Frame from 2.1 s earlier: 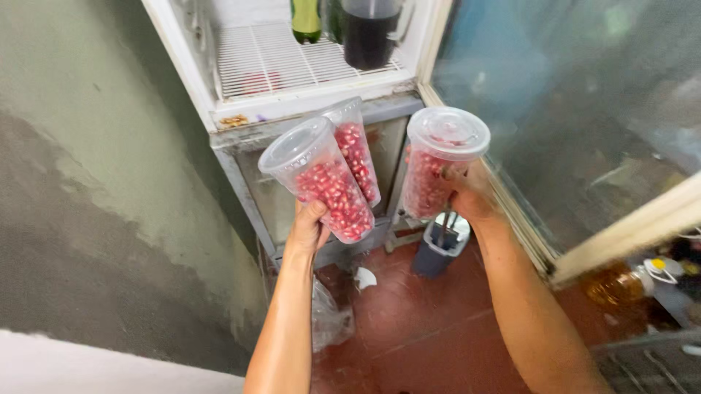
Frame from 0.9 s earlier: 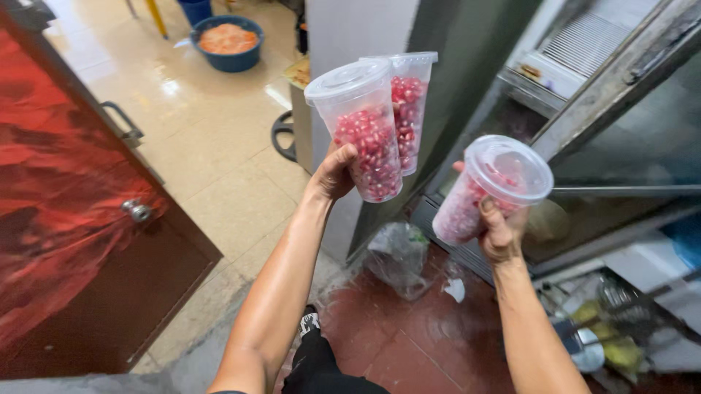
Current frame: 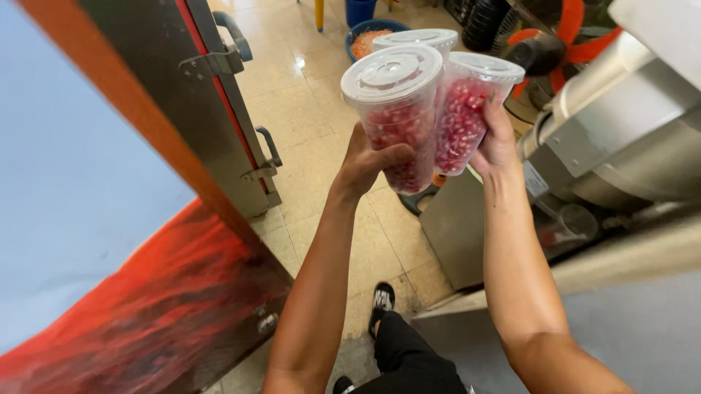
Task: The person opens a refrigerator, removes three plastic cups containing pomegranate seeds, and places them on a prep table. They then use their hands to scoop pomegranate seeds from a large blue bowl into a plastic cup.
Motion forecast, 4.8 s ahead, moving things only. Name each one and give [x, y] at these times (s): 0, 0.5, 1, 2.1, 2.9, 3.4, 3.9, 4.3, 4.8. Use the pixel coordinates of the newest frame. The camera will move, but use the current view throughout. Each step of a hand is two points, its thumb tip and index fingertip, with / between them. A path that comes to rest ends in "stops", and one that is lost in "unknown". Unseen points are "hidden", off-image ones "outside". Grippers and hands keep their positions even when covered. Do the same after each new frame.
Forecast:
clear plastic cup of pomegranate seeds: [469, 112] outside outside outside outside outside outside outside outside
clear plastic cup of pomegranate seeds: [422, 46] outside outside outside outside outside outside outside outside
clear plastic cup of pomegranate seeds: [398, 118] outside outside outside outside outside outside outside outside
clear plastic cup lid: [391, 73] outside outside outside outside outside outside outside outside
left hand: [409, 153]/[408, 105] outside outside outside outside outside outside outside outside
right hand: [496, 97]/[473, 81] outside outside outside outside outside outside outside outside

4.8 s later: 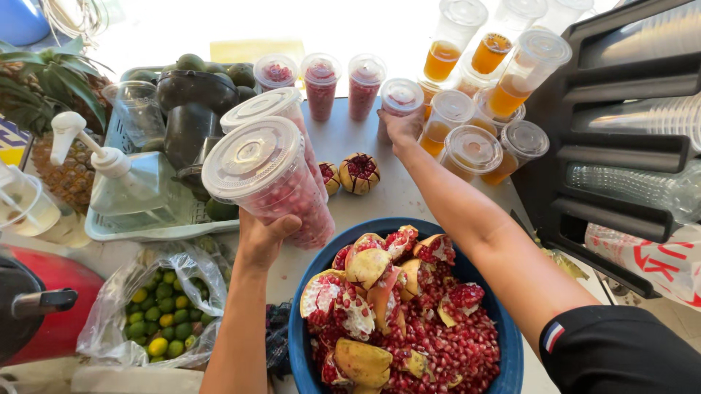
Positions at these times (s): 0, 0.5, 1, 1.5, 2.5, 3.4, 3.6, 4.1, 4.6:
clear plastic cup of pomegranate seeds: [399, 111] [401, 105] [385, 98] [268, 30] stops
clear plastic cup of pomegranate seeds: [296, 131] [306, 124] [279, 128] [245, 128] [336, 48] [321, 30] stops
clear plastic cup of pomegranate seeds: [272, 183] [283, 168] [256, 174] [228, 176] [291, 133] [332, 115] [371, 111] [399, 105] [407, 151]
clear plastic cup lid: [252, 158] [263, 138] [233, 147] [206, 151] [289, 110] [336, 101] [377, 93] [404, 93] hidden
left hand: [293, 225]/[277, 161] [298, 205]/[288, 147] [276, 207]/[262, 151] [259, 209]/[244, 158] [325, 165]/[315, 139] [360, 150]/[323, 108] [375, 153]/[328, 101] [322, 181]/[320, 160] [361, 198]/[365, 187]
right hand: [379, 113]/[417, 102] [381, 111]/[413, 99] [371, 102]/[393, 90] [256, 40]/[283, 19] [334, 79]/[344, 47] [348, 174]/[332, 139] [363, 152]/[364, 123] [378, 131]/[407, 117] [429, 189]/[425, 174]

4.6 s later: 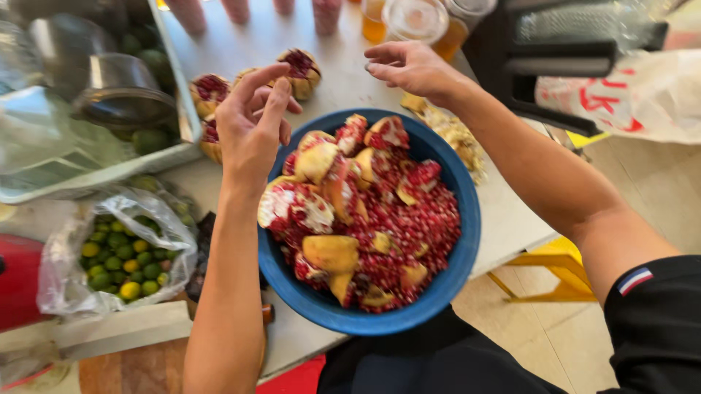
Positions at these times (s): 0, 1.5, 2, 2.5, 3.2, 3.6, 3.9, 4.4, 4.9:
clear plastic cup of pomegranate seeds: [326, 13] outside [515, 141] [491, 207] [406, 311] [407, 307] [405, 296] [415, 300] [418, 296]
clear plastic cup lid: hidden outside [522, 120] [527, 101] [520, 195] stops
left hand: [287, 84]/[291, 72] [344, 44]/outside [496, 131]/[449, 97] [498, 197]/[436, 166] [428, 289]/[369, 239] [432, 287]/[376, 234] [430, 280]/[371, 225] [438, 285]/[376, 223] [440, 274]/[388, 223]
right hand: [373, 72]/[368, 58] outside [476, 133]/[467, 89] [495, 111]/[475, 70] [403, 248]/[392, 229] [401, 234]/[398, 208] [397, 225]/[398, 205] [400, 213]/[407, 202] [409, 155]/[416, 174]

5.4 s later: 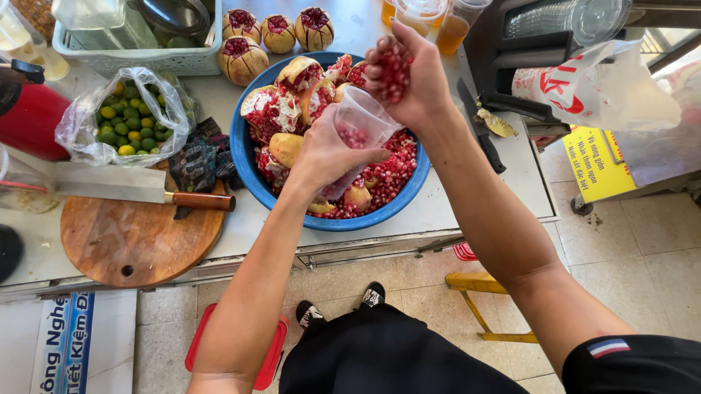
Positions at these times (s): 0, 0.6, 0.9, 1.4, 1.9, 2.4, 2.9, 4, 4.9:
clear plastic cup of pomegranate seeds: [355, 137] [349, 133] [325, 121] [330, 120] [338, 119] [342, 120] [340, 114] [374, 100] [331, 94]
left hand: [384, 159]/[356, 119] [385, 154]/[351, 105] [360, 141]/[327, 97] [361, 143]/[327, 96] [368, 140]/[341, 93] [371, 140]/[345, 93] [370, 134]/[347, 89] [397, 134]/[365, 80] [369, 117]/[334, 74]
right hand: [396, 25]/[392, 50] [333, 57]/[346, 74] [369, 130]/[370, 121] [377, 138]/[375, 116] [371, 162]/[374, 144] [369, 161]/[375, 144] [366, 158]/[374, 147] [389, 9]/[383, 41] [370, 159]/[370, 145]

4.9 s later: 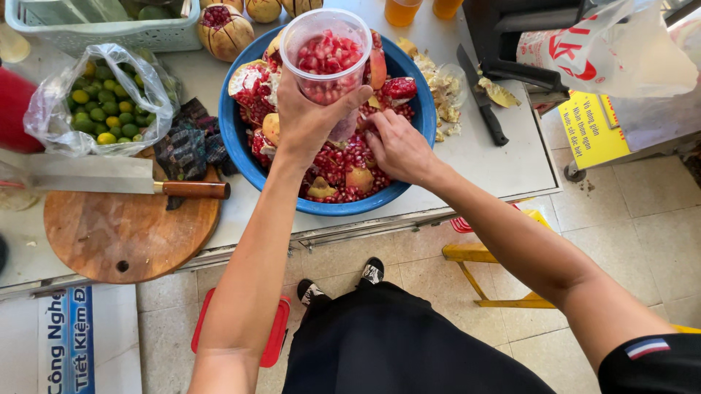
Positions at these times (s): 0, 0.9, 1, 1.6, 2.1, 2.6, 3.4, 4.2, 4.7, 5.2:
clear plastic cup of pomegranate seeds: [328, 68] [327, 71] [326, 71] [323, 67] [317, 64] [349, 80] [331, 65] [336, 86] [330, 88] [337, 90]
left hand: [370, 92]/[329, 44] [367, 97]/[327, 47] [366, 97]/[327, 47] [363, 93]/[325, 46] [357, 88]/[318, 39] [378, 111]/[344, 58] [373, 98]/[332, 37] [377, 122]/[340, 65] [368, 122]/[336, 64] [371, 117]/[334, 57]
right hand: [369, 137]/[368, 121] [363, 132]/[377, 130] [366, 127]/[378, 128] [344, 131]/[362, 128] [350, 121]/[359, 133] outside/[414, 9] [404, 42]/[393, 54] [375, 131]/[390, 117] [373, 120]/[386, 122] [427, 18]/[424, 39]

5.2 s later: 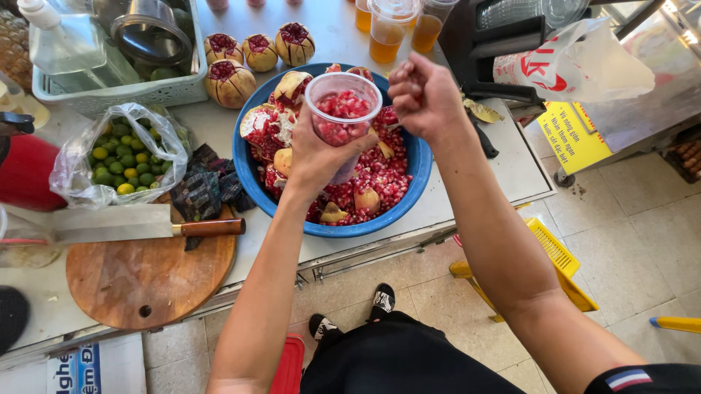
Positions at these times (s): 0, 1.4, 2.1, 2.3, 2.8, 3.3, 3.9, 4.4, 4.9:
clear plastic cup of pomegranate seeds: [342, 119] [351, 33] [355, 4] outside outside outside outside hidden hidden
clear plastic cup lid: hidden [424, 100] outside outside outside outside outside hidden hidden
left hand: [375, 139]/[336, 92] [389, 59]/[360, 26] [383, 28]/outside [358, 15]/outside outside outside [327, 11]/outside [621, 175]/[634, 157] outside
right hand: [410, 52]/[411, 69] [424, 119]/[421, 81] outside outside outside outside outside [599, 118]/[575, 136] outside

